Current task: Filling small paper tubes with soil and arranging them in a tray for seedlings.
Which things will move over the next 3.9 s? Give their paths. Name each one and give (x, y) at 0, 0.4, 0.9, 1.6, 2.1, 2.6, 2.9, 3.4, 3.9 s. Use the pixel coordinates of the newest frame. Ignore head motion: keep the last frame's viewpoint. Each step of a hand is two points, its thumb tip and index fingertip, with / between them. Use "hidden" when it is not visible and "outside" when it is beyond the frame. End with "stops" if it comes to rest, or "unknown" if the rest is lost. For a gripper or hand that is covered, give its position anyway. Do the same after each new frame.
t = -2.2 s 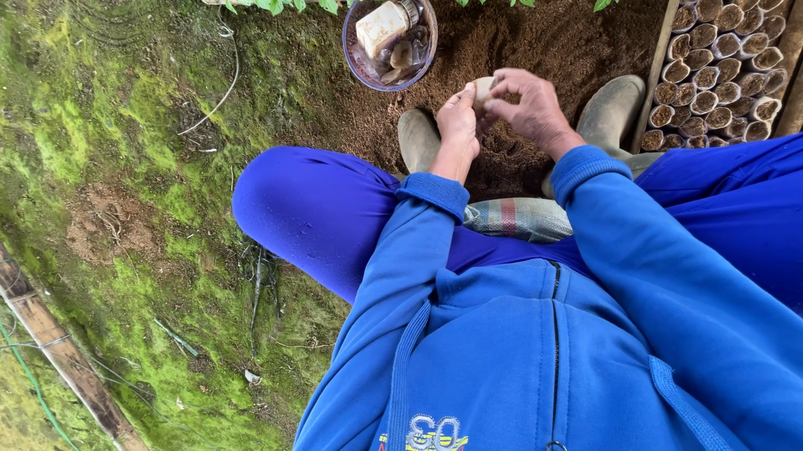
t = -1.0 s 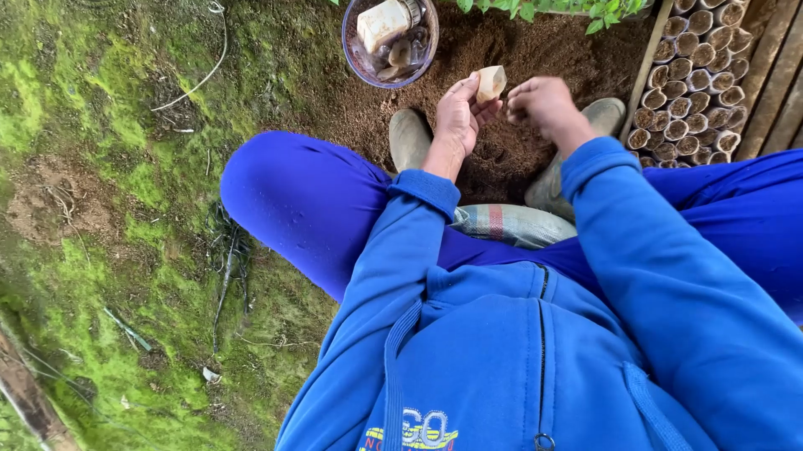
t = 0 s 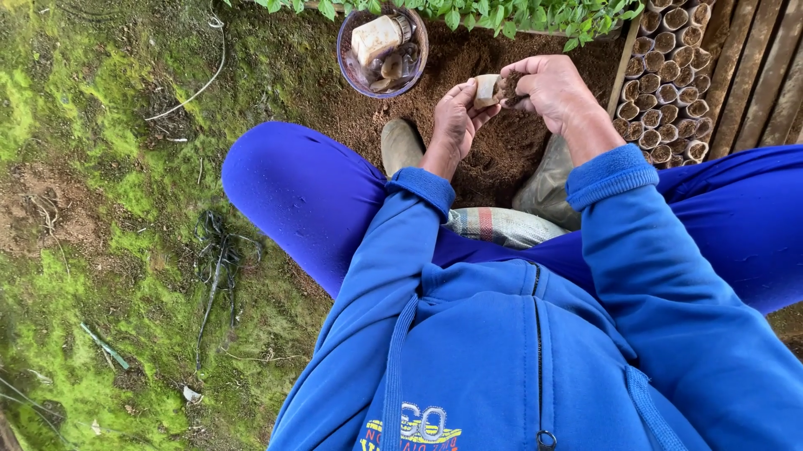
small paper tube: (488, 90) (486, 90) (485, 90) (489, 92) (485, 97) (476, 99) stops
left hand: (475, 81)/(480, 82) (475, 80)/(481, 81) (473, 80)/(481, 81) (478, 81)/(486, 80) (475, 76)/(490, 83) (471, 79)/(479, 83) (464, 77)/(474, 82) stops
right hand: (518, 91)/(500, 78) (511, 91)/(497, 79) (519, 88)/(504, 76) (502, 86)/(503, 73) (502, 86)/(500, 80) (499, 100)/(479, 92) (509, 95)/(494, 99) (477, 142)/(490, 116) (482, 138)/(483, 141)

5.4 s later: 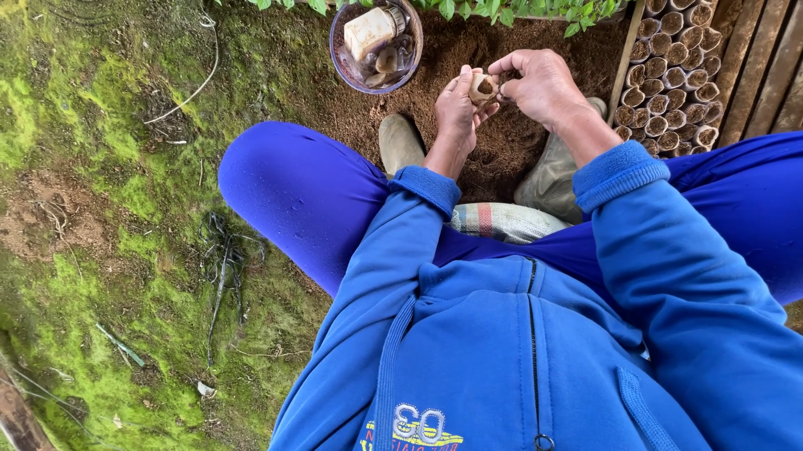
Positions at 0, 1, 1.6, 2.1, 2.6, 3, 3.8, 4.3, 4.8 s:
left hand: (467, 65)/(481, 72) (469, 66)/(482, 69) (461, 68)/(473, 72) (450, 69)/(463, 69) (460, 66)/(472, 67) (463, 60)/(475, 63) (474, 70)/(483, 78) (470, 70)/(484, 74) (468, 68)/(483, 69)
right hand: (506, 90)/(490, 76) (515, 95)/(488, 85) (529, 67)/(501, 66) (501, 75)/(523, 54) (472, 114)/(478, 112) (501, 91)/(496, 91) (505, 91)/(485, 85) (504, 88)/(482, 84) (507, 101)/(475, 85)

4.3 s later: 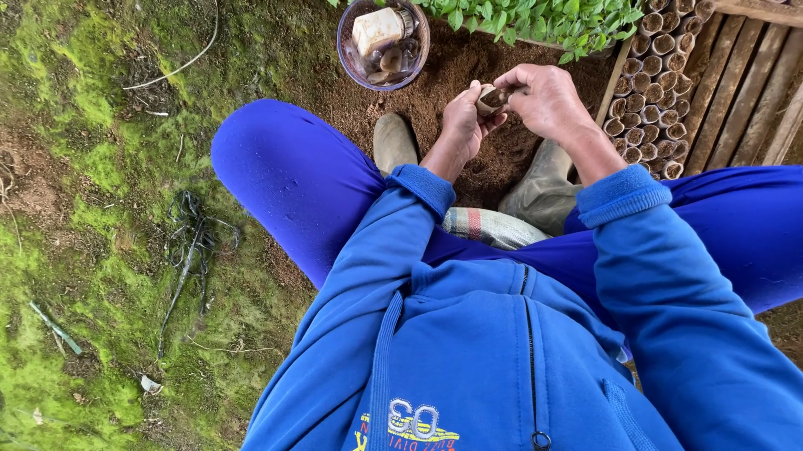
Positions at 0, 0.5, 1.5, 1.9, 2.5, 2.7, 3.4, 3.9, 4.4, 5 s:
small paper tube: (489, 100) (488, 98) (492, 92) stops
left hand: (478, 80)/(491, 87) (477, 79)/(490, 82) (479, 76)/(486, 71) (476, 70)/(495, 72) (480, 73)/(492, 71) (481, 72)/(496, 71) (476, 69)/(492, 68) (477, 70)/(493, 68) (477, 72)/(490, 73) (475, 77)/(487, 77)
right hand: (515, 98)/(495, 92) (515, 112)/(486, 94) (517, 105)/(491, 86) (527, 92)/(501, 79) (518, 81)/(511, 71) (505, 83)/(510, 71) (514, 92)/(500, 78) (512, 100)/(496, 79) (500, 92)/(497, 83) (496, 97)/(498, 91)

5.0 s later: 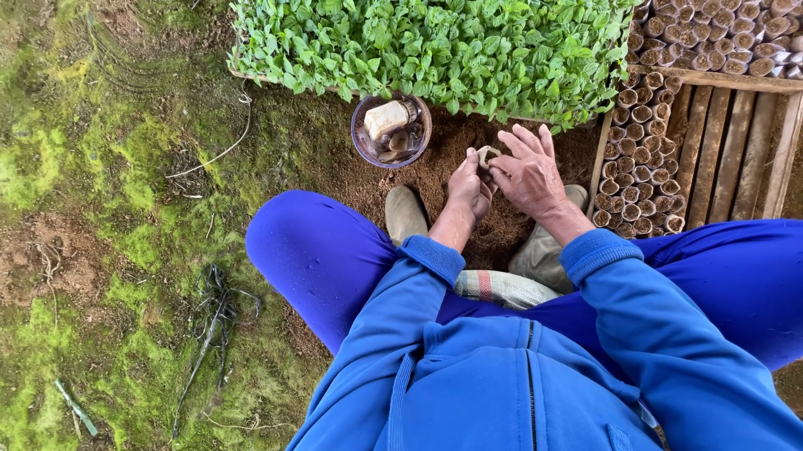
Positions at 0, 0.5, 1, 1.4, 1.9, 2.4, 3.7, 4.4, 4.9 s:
small paper tube: (488, 159) (488, 154) (489, 158) (489, 160) (494, 165) (470, 158) (484, 166) (490, 177) (490, 174)
left hand: (471, 150)/(482, 150) (472, 144)/(483, 142) (471, 146)/(483, 143) (472, 147)/(489, 144) (481, 149)/(497, 147) (452, 145)/(466, 142) (470, 149)/(482, 152) (481, 159)/(489, 165) (481, 155)/(495, 159)
right hand: (490, 168)/(491, 163) (490, 166)/(494, 158) (486, 171)/(489, 155) (499, 158)/(500, 138) (491, 160)/(495, 148) (507, 178)/(514, 171) (517, 171)/(513, 168) (511, 176)/(493, 168) (503, 172)/(500, 158)

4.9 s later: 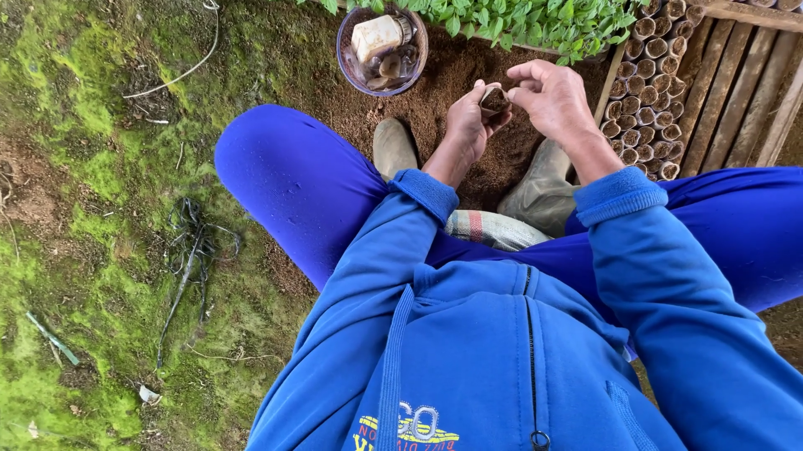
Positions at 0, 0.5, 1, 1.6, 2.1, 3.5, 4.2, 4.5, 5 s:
small paper tube: (493, 100) (498, 102) (490, 98) (488, 92) (488, 93) (498, 98) (495, 99) (492, 99) (490, 73)
left hand: (484, 80)/(499, 85) (491, 79)/(506, 85) (477, 82)/(490, 82) (473, 75)/(487, 82) (471, 73)/(485, 84) (488, 76)/(504, 85) (485, 73)/(504, 82) (480, 66)/(495, 76) (474, 60)/(489, 68)
right hand: (509, 96)/(507, 79) (500, 102)/(496, 92) (504, 80)/(500, 76) (465, 140)/(475, 132) (519, 101)/(515, 91) (493, 95)/(499, 79) (496, 84)/(496, 82) (503, 72)/(497, 78) (478, 160)/(482, 156)

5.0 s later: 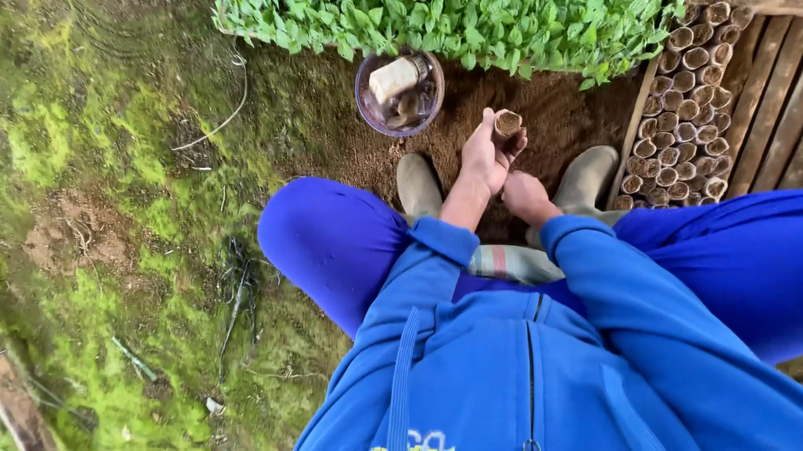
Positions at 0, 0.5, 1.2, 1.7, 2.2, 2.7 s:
small paper tube: (506, 127) (501, 136) (513, 158) stops
left hand: (488, 116)/(504, 122) (489, 118)/(500, 126) (507, 131)/(523, 137) (516, 132)/(532, 135) stops
right hand: (501, 200)/(505, 194) (532, 150)/(531, 138) (521, 159)/(522, 144) (519, 153)/(519, 139) (516, 151)/(517, 143) (517, 146)/(517, 142)

